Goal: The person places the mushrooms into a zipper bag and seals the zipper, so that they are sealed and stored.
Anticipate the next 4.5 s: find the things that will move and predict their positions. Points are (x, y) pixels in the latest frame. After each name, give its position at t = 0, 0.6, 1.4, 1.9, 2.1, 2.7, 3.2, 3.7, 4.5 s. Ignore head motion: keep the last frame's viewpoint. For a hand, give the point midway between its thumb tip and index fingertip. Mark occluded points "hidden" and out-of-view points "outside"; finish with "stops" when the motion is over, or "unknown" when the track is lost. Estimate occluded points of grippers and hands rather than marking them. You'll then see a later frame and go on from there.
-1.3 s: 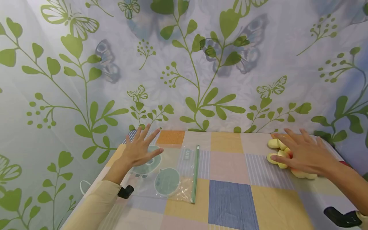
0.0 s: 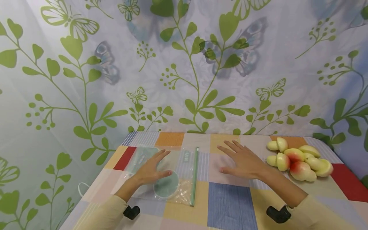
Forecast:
left hand: (173, 162) (178, 172) (177, 175) (177, 174) (177, 174) (175, 174) (173, 173) (172, 169) (174, 168)
right hand: (222, 158) (206, 167) (200, 177) (198, 179) (197, 180) stops

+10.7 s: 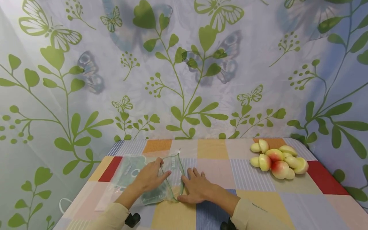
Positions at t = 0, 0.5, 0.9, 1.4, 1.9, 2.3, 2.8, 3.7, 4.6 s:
left hand: (169, 170) (166, 170) (169, 173) (172, 174) (174, 180) (170, 180) (173, 183) (176, 187) (176, 186)

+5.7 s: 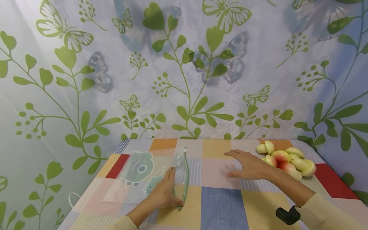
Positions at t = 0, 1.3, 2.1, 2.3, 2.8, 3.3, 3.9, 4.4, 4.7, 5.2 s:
yellow toy mushroom with red-tipped cap: (290, 172) (290, 172) (288, 172) (288, 172) (288, 172) (287, 168) (279, 162) (269, 160) (263, 161) (244, 161)
right hand: (228, 164) (283, 167) (294, 174) (294, 175) (295, 175) (294, 169) (285, 162) (276, 160) (268, 160) (248, 160)

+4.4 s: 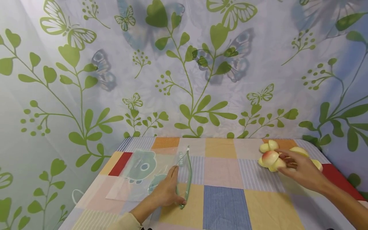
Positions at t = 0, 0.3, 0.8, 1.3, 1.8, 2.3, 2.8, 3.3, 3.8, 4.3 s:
yellow toy mushroom with red-tipped cap: (273, 160) (266, 161) (247, 160) (231, 160) (215, 160) (199, 161) (191, 162) (188, 165) (186, 164) (184, 163)
right hand: (280, 160) (272, 160) (251, 160) (235, 160) (219, 159) (202, 160) (194, 160) (191, 164) stops

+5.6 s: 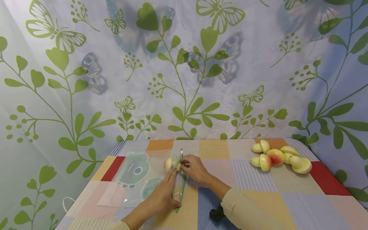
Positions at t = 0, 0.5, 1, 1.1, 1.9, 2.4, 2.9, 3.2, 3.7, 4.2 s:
right hand: (182, 166) (179, 168) (180, 171) (180, 171) (189, 167) (199, 165) (212, 163) (224, 161) (249, 156) (271, 151)

